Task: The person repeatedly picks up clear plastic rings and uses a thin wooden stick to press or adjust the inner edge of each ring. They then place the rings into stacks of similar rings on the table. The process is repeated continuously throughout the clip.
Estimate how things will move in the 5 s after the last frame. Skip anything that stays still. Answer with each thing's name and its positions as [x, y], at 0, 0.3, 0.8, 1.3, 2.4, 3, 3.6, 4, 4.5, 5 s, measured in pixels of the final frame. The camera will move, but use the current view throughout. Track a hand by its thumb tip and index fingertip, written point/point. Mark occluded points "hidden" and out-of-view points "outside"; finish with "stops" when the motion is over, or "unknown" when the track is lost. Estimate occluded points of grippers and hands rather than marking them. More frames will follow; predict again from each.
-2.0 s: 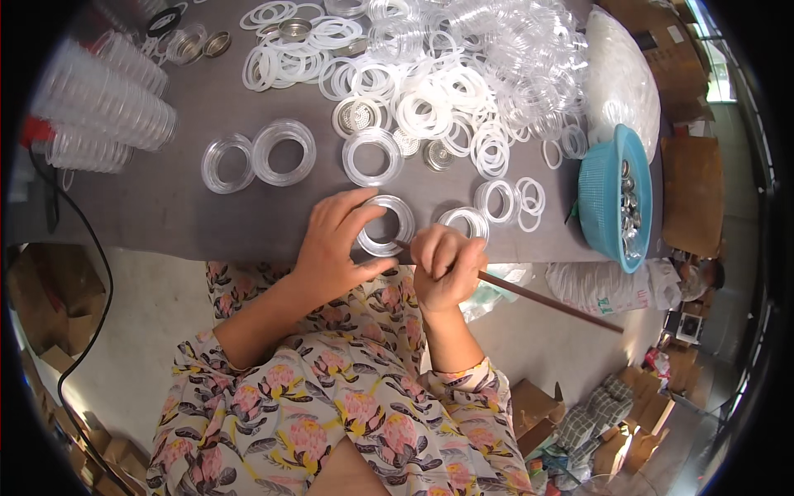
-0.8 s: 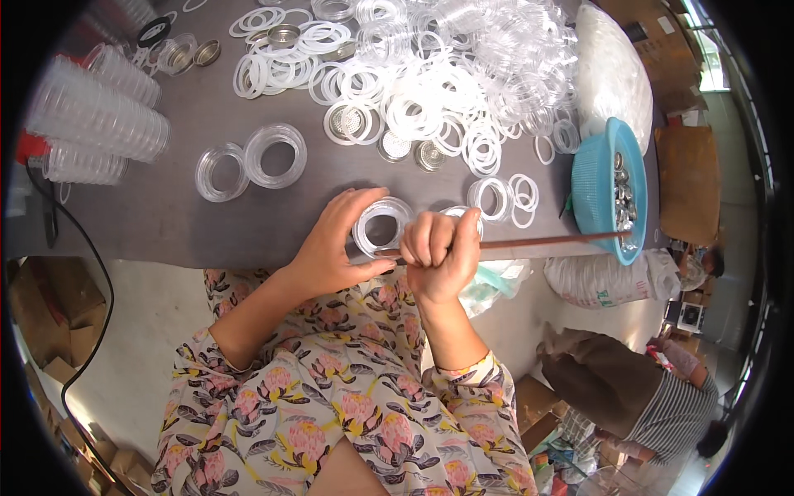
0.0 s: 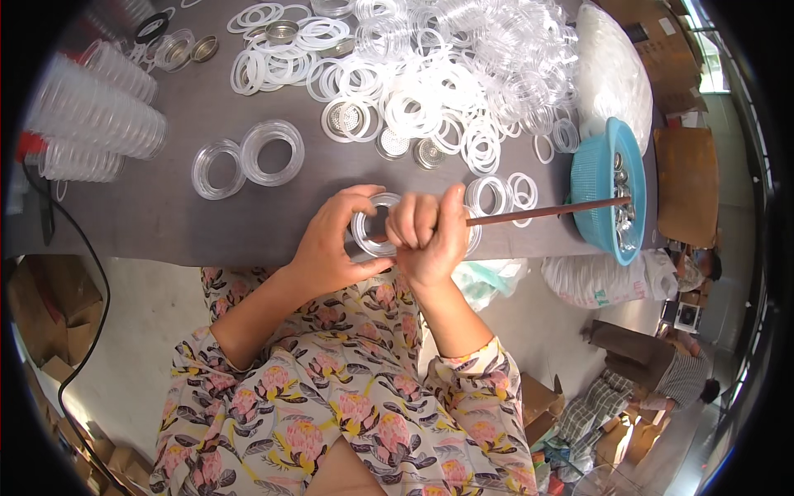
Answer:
thin wooden stick: [501, 218] [534, 218] [544, 210] [437, 302] [517, 203] [519, 170] [460, 192] [381, 294] [577, 259] [546, 225]
stack of clear plastic rings with white gaskets: [380, 226] [383, 224] [382, 221] [383, 212] [384, 214] [386, 218] [393, 214] [389, 215] [395, 216] [396, 214]
clear plastic ring with white gasket: [469, 236] [469, 236] [469, 236] [461, 215] [385, 211] [387, 215] [390, 211] hidden hidden hidden
clear plastic ring with white gasket: [488, 197] [488, 197] [488, 197] [488, 197] [488, 197] [488, 197] [488, 199] [414, 206] [396, 209] [398, 212]
left hand: [389, 261]/[372, 215] [387, 257]/[371, 196] [389, 254]/[371, 195] [387, 250]/[362, 174] [399, 250]/[387, 171] [401, 249]/[383, 175] [399, 247]/[381, 170] [401, 251]/[381, 161] [394, 249]/[391, 168] [402, 254]/[399, 172]
right hand: [467, 183]/[433, 241] [478, 176]/[449, 230] [512, 165]/[473, 216] [437, 245]/[449, 233] [471, 171]/[440, 236] [453, 140]/[429, 210] [476, 222]/[482, 211] [425, 256]/[419, 238] [502, 221]/[483, 250] [535, 188]/[500, 256]

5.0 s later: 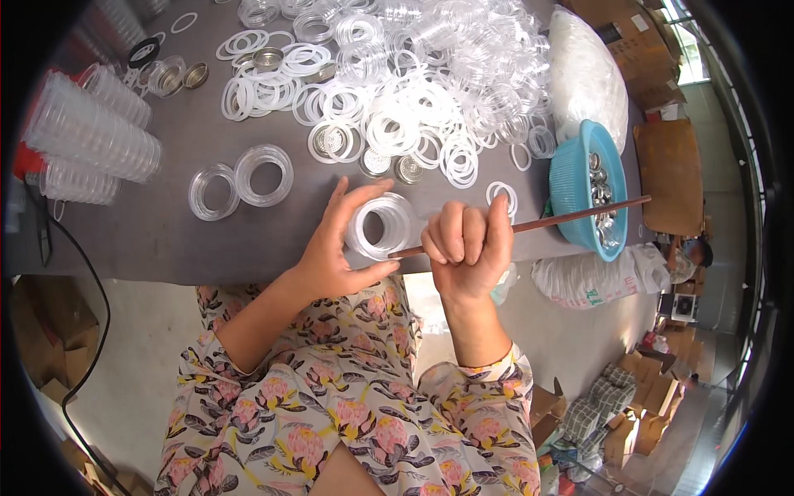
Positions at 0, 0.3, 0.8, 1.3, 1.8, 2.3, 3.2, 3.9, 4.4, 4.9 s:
thin wooden stick: [521, 227] [502, 222] [530, 217] [532, 208] [515, 196] [481, 249] [285, 213] [370, 143] [378, 195] [403, 167]
stack of clear plastic rings with white gaskets: [380, 227] [380, 230] [380, 232] [381, 233] [379, 232] [389, 229] [147, 212] [136, 214] stops
clear plastic ring with white gasket: [382, 226] [383, 231] [382, 233] [383, 234] [385, 229] [397, 226] [155, 203] hidden hidden hidden
short stack of clear plastic rings: [263, 175] [263, 175] [263, 175] [263, 175] [263, 175] [263, 175] [263, 175] [285, 185] [286, 196] [287, 195]
clear plastic ring: hidden hidden hidden hidden hidden hidden hidden hidden [380, 184] [383, 201]
left hand: [389, 266]/[381, 188] [392, 267]/[385, 192] [398, 269]/[382, 198] [398, 269]/[381, 196] [399, 263]/[379, 193] [385, 256]/[372, 188] [186, 222]/[126, 204] [296, 220]/[272, 165] [301, 224]/[268, 171] [281, 225]/[282, 189]
right hand: [508, 193]/[480, 260] [482, 190]/[456, 255] [470, 181]/[456, 252] [462, 173]/[452, 247] [474, 158]/[455, 229] [437, 250]/[421, 241] [230, 243]/[211, 247] [312, 195]/[309, 189] [377, 214]/[374, 194] [411, 190]/[416, 194]

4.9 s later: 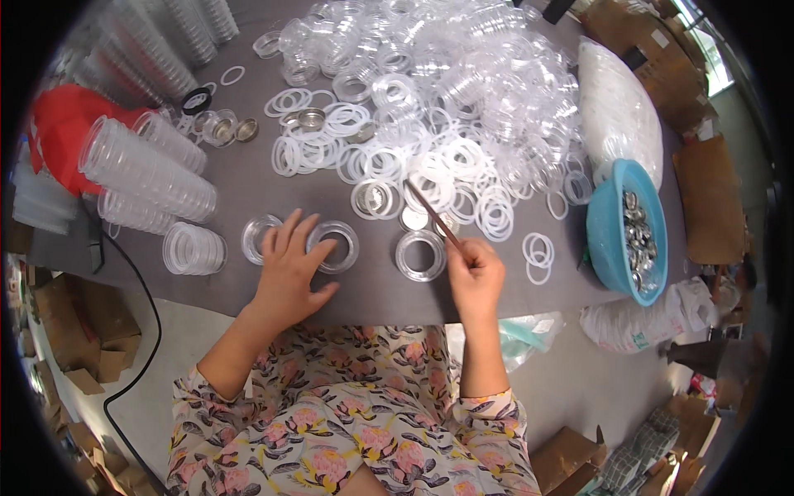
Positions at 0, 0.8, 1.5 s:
white gasket ring: [287, 155] [282, 184] hidden
left hand: [327, 273]/[328, 242] [282, 193]/[277, 188] [313, 272]/[326, 262]
right hand: [448, 246]/[453, 249] [459, 237]/[470, 220] [462, 233]/[468, 220]

